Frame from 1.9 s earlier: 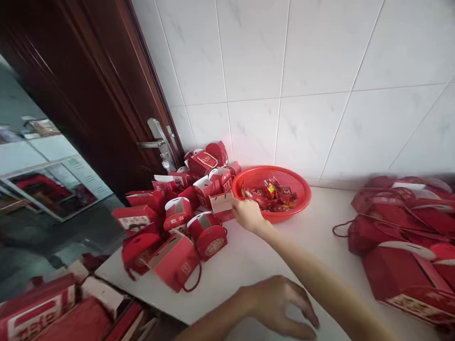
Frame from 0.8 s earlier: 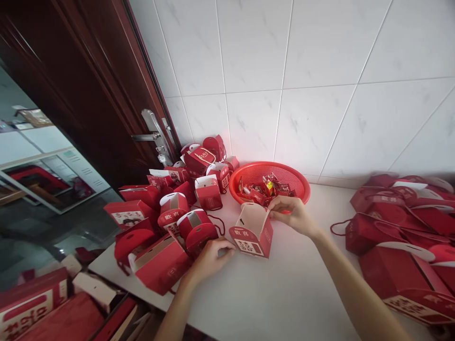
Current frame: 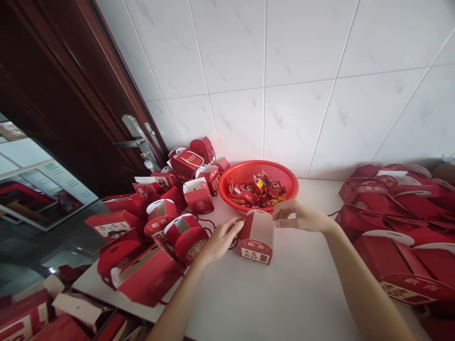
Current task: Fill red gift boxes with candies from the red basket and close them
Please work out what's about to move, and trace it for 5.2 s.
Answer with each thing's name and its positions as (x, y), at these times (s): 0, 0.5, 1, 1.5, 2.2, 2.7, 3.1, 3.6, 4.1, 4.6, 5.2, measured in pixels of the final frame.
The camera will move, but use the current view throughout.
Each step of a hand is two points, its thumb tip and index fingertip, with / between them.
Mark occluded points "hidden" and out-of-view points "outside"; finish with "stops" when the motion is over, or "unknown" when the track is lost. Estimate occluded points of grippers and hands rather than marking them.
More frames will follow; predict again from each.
red candy packet with black lettering: hidden hidden hidden hidden (243, 202) (237, 199) (236, 200) (268, 182) hidden hidden hidden
left hand: (242, 221)/(248, 221) (244, 228)/(248, 209) (239, 224)/(247, 217) (236, 217)/(239, 206) (241, 210)/(241, 201) (237, 203)/(238, 201) (234, 204)/(236, 202) (234, 206)/(235, 206) (237, 210)/(238, 210) stops
right hand: (274, 224)/(276, 225) (275, 226)/(278, 228) (275, 192)/(275, 194) (260, 189)/(262, 187) (243, 193)/(248, 206) (235, 205)/(243, 207) (237, 201)/(250, 209) (264, 184)/(268, 191) (268, 197)/(260, 195) (255, 180)/(260, 185) (266, 186)/(268, 189)

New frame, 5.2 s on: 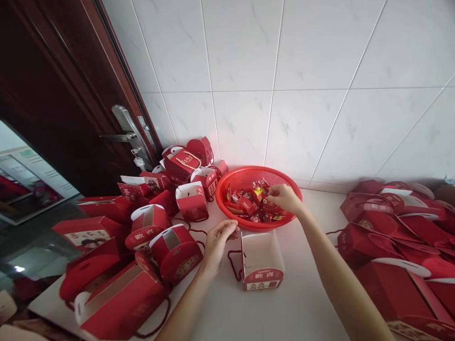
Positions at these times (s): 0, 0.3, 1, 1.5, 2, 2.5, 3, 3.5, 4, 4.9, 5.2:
pink candy packet with white heart: hidden hidden (249, 195) (240, 198) (247, 210) (242, 213) (240, 215) (240, 214) (229, 212) (230, 213) (226, 212)
left hand: (237, 225)/(238, 227) (239, 226)/(239, 227) (240, 227)/(240, 229) (236, 217)/(237, 218) (234, 214)/(235, 227) (236, 223)/(241, 230) (235, 224)/(234, 238) (237, 224)/(241, 228) (226, 216)/(229, 216) (227, 216)/(229, 218) (223, 215)/(225, 216)
right hand: (268, 198)/(271, 201) (257, 207)/(256, 206) (245, 194)/(252, 196) (241, 205)/(239, 196) (256, 207)/(260, 211) (251, 208)/(253, 216) (251, 209)/(251, 217) (250, 208)/(251, 217) (255, 194)/(254, 197) (242, 219)/(252, 217) (239, 204)/(254, 204)

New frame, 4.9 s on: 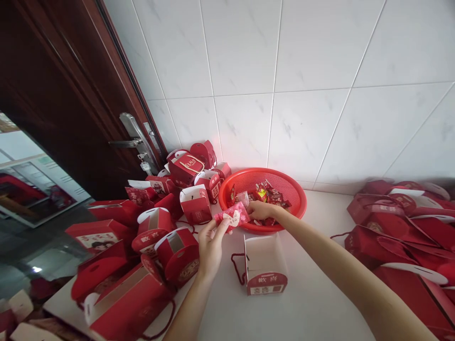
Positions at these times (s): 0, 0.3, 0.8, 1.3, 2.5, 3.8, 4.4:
left hand: (229, 219)/(231, 220) (225, 217)/(228, 219) (221, 216)/(223, 215) (223, 216)/(225, 216) (222, 215)/(223, 216) (226, 217)/(227, 217) (226, 217)/(227, 217)
right hand: (244, 221)/(255, 219) (241, 206)/(257, 206) (250, 195)/(257, 200) (256, 186)/(262, 193) (262, 193)/(260, 192) (259, 202)/(253, 194) (258, 197)/(256, 193)

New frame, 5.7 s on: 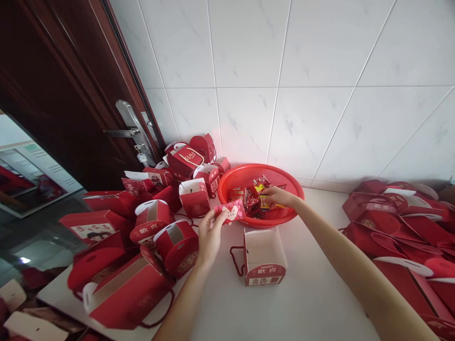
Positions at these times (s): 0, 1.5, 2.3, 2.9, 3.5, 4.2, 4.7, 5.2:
gold foil candy: hidden hidden (260, 187) (241, 208) stops
red candy with black and white print: hidden hidden hidden hidden hidden (262, 189) (257, 188) (251, 195)
left hand: (229, 210)/(229, 211) (230, 211)/(230, 214) (231, 209)/(226, 202) (238, 214)/(237, 211) stops
right hand: (259, 201)/(258, 202) (267, 203)/(266, 205) (263, 190)/(262, 185) (247, 205)/(240, 202) (267, 218)/(263, 221) (264, 195)/(258, 184) (256, 192)/(256, 185) (257, 199)/(252, 191)

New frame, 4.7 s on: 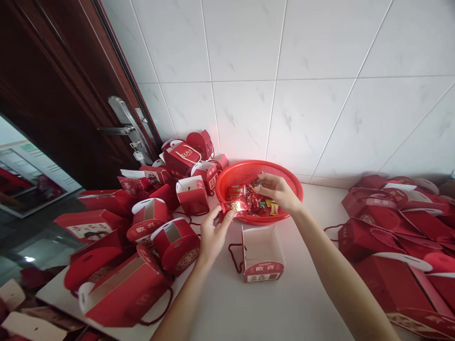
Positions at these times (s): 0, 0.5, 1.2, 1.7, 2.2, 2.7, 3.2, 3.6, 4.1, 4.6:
pink candy packet with white heart: (231, 208) (231, 208) (235, 215) (237, 213) (237, 213) (227, 209) (226, 208) (223, 206) stops
red candy with black and white print: (255, 185) (248, 192) (237, 207) (240, 207) (242, 207) (231, 201) (228, 201) (225, 199) stops
left hand: (234, 211)/(234, 208) (235, 210)/(234, 206) (235, 209)/(235, 207) (234, 209)/(234, 211) (236, 210)/(235, 210) (227, 207)/(228, 207) (223, 206)/(225, 205) (221, 206)/(221, 204) stops
right hand: (253, 189)/(253, 183) (254, 196)/(249, 188) (240, 213)/(228, 210) (269, 188)/(266, 177) (265, 190)/(261, 191) (256, 192)/(249, 186) (243, 211)/(241, 207) (255, 181)/(258, 184) (261, 179)/(261, 181) (253, 197)/(250, 202)

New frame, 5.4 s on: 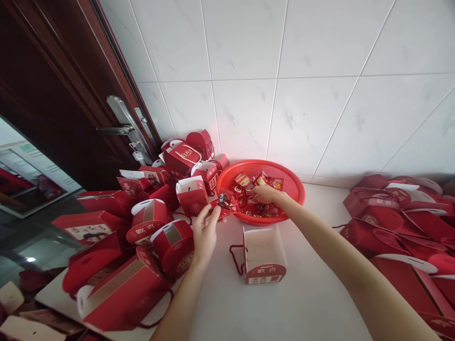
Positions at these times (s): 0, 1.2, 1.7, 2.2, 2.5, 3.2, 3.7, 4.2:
right hand: (253, 199)/(250, 199) (253, 198)/(254, 195) (255, 191)/(256, 186) (260, 200)/(262, 198) (259, 200)/(261, 196) (258, 185)/(256, 187) (257, 184)/(258, 186) (263, 185)/(259, 186)

